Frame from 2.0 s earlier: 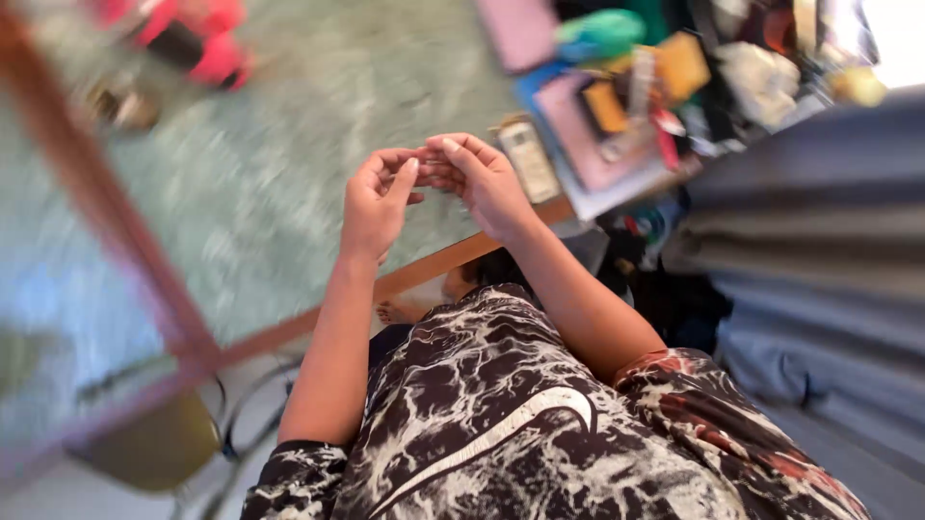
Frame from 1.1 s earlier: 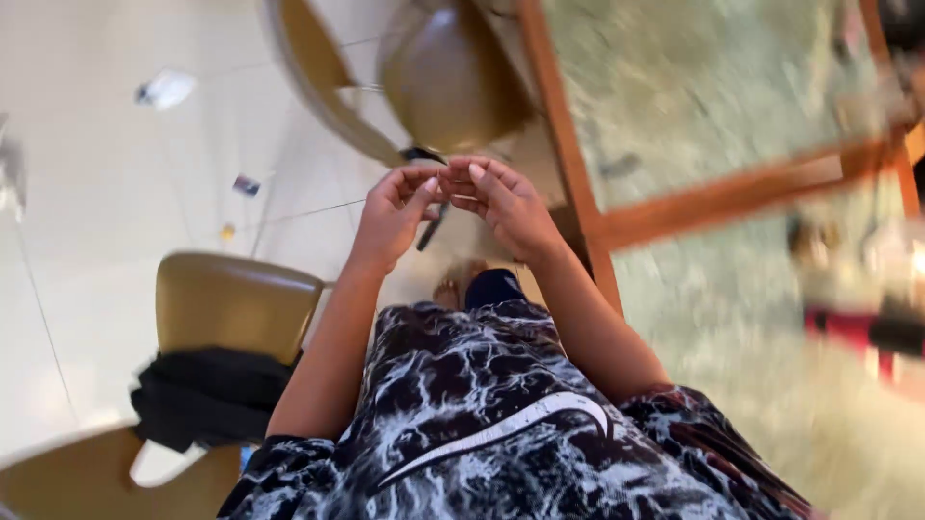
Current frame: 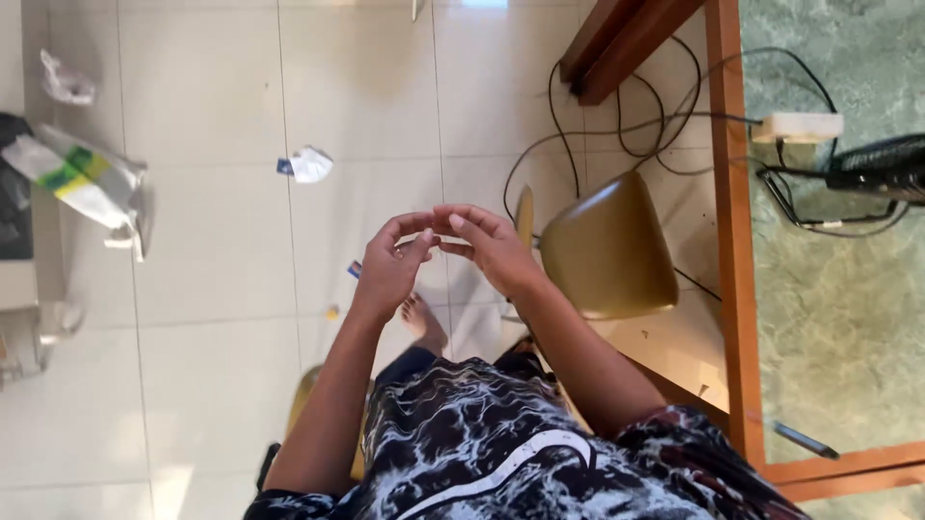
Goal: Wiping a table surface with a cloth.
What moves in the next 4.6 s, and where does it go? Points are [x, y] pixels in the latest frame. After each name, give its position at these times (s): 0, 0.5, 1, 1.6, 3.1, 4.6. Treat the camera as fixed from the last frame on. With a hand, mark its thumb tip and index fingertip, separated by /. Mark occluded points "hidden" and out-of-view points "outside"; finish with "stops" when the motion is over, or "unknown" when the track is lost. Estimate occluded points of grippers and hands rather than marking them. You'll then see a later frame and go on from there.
left hand: [428, 233]/[430, 217] [399, 104]/[406, 96] outside outside outside outside
right hand: [457, 221]/[438, 214] [432, 95]/[413, 91] outside outside outside outside

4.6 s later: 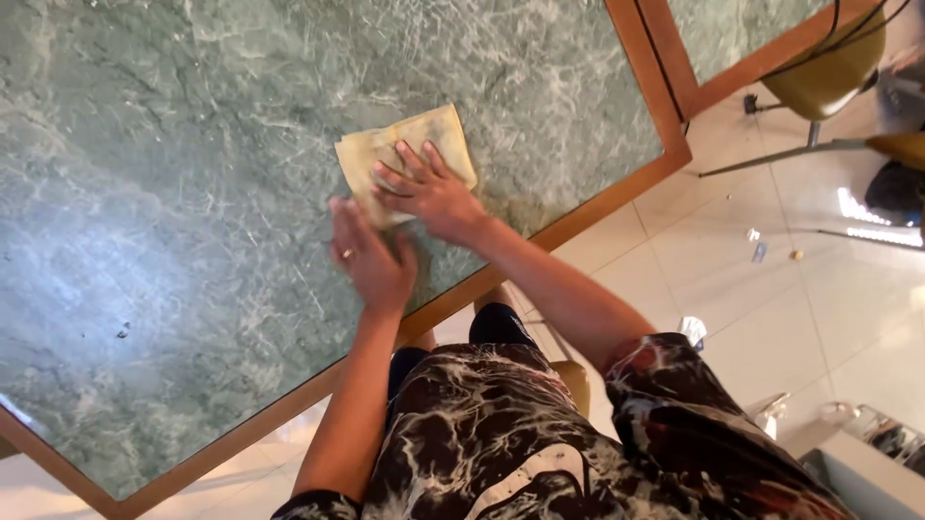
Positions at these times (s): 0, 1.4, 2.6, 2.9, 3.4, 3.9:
folded yellow cloth: [406, 162] [631, 163] [397, 316] [540, 233] [659, 61] [604, 144]
left hand: [401, 232]/[348, 205] [580, 170]/[601, 142] [356, 309]/[373, 276] [465, 250]/[478, 230] [589, 84]/[610, 47] [550, 167]/[564, 135]
right hand: [414, 202]/[374, 185] [571, 196]/[587, 155] [414, 326]/[398, 290] [533, 247]/[510, 205] [634, 112]/[624, 53] [577, 198]/[573, 146]

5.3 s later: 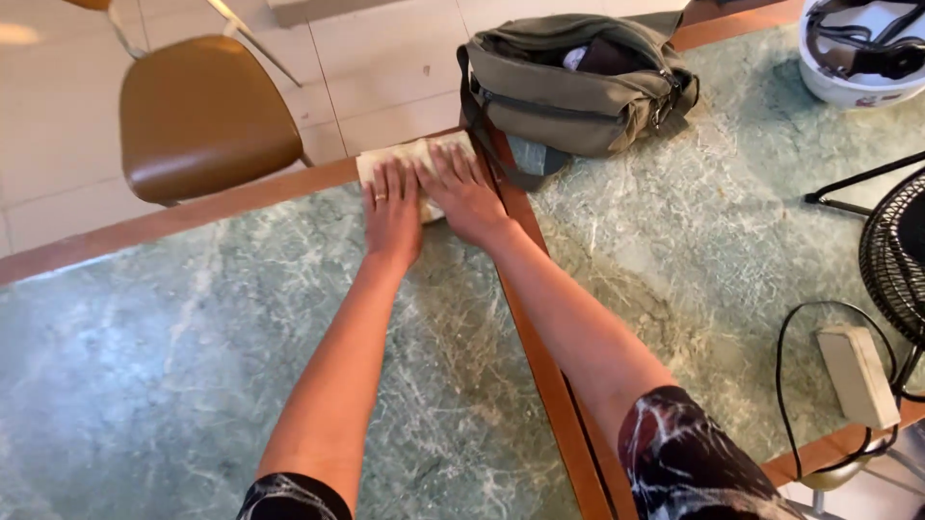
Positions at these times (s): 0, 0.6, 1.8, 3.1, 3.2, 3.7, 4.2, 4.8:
folded yellow cloth: [418, 178] [435, 213] [511, 450] outside [471, 494] [340, 163] [360, 205] [416, 361]
left hand: [409, 207]/[407, 164] [425, 236]/[421, 198] [499, 463]/[497, 429] outside outside/[437, 505] [330, 190]/[320, 157] [347, 235]/[342, 190] [406, 380]/[399, 346]
right hand: [444, 194]/[419, 162] [459, 233]/[432, 202] [538, 483]/[510, 454] outside outside/[458, 502] [383, 193]/[336, 157] [389, 225]/[350, 192] [439, 390]/[410, 357]

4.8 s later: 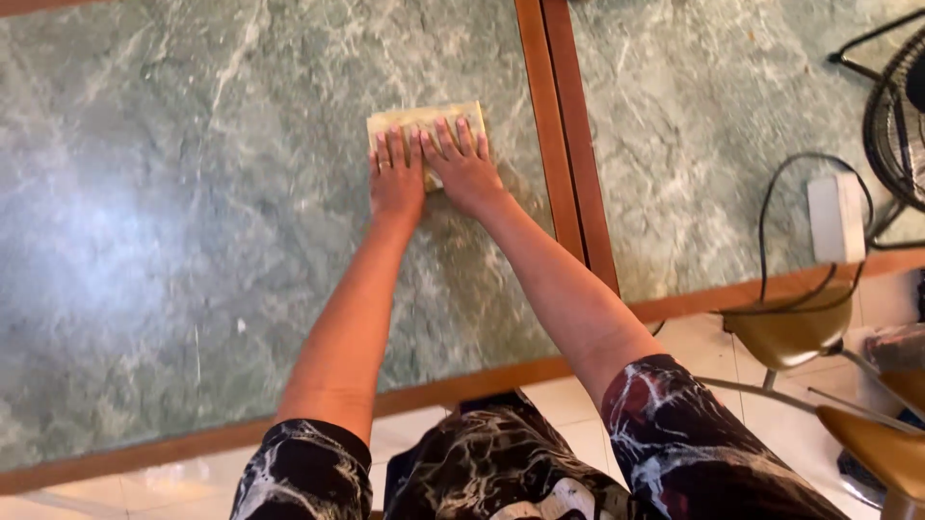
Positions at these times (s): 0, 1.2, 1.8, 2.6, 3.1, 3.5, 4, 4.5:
folded yellow cloth: [428, 146] [452, 374] [362, 164] [330, 18] [356, 173] [380, 289] [392, 364] [367, 401]
left hand: [416, 169]/[414, 134] [428, 383]/[432, 347] [329, 189]/[357, 159] [319, 46]/[320, 3] [345, 202]/[350, 164] [365, 318]/[369, 280] [386, 389]/[389, 351] [336, 410]/[352, 371]
right hand: [446, 172]/[424, 134] [478, 398]/[447, 362] [394, 171]/[356, 154] [358, 41]/outside [377, 197]/[353, 160] [402, 313]/[379, 280] [406, 391]/[393, 355] [389, 410]/[371, 396]

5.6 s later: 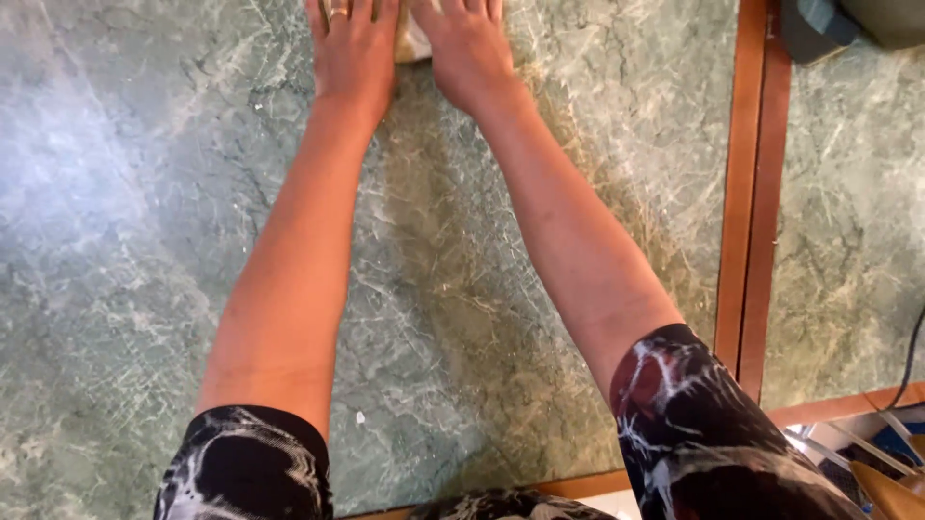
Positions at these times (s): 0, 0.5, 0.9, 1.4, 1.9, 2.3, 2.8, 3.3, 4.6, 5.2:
folded yellow cloth: [412, 14] [420, 165] [431, 318] [438, 443] outside outside [367, 280] [352, 81] [387, 470] outside
left hand: [382, 34]/outside [400, 189]/[405, 144] [415, 334]/[420, 301] [420, 458]/[428, 429] outside outside/[370, 504] unknown
right hand: [444, 43]/outside [446, 197]/[418, 150] [454, 342]/[432, 311] [459, 468]/[438, 442] outside [444, 514]/[390, 490] unknown

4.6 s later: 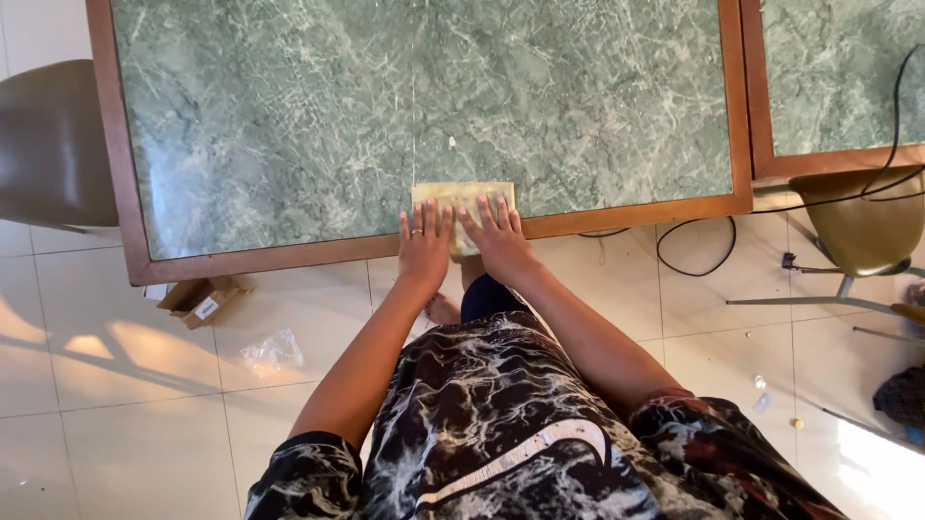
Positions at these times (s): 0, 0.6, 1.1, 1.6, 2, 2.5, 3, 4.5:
folded yellow cloth: [464, 218] [439, 212] outside outside [388, 17] [404, 171] [410, 246] outside
left hand: [442, 239]/[447, 207] [405, 221]/[429, 210] outside outside [368, 44]/[370, 8] [387, 198]/[388, 165] [391, 268]/[395, 238] outside
right hand: [485, 241]/[461, 209] [479, 209]/[457, 210] outside outside [416, 42]/[388, 2] [435, 198]/[404, 164] [435, 273]/[409, 240] outside

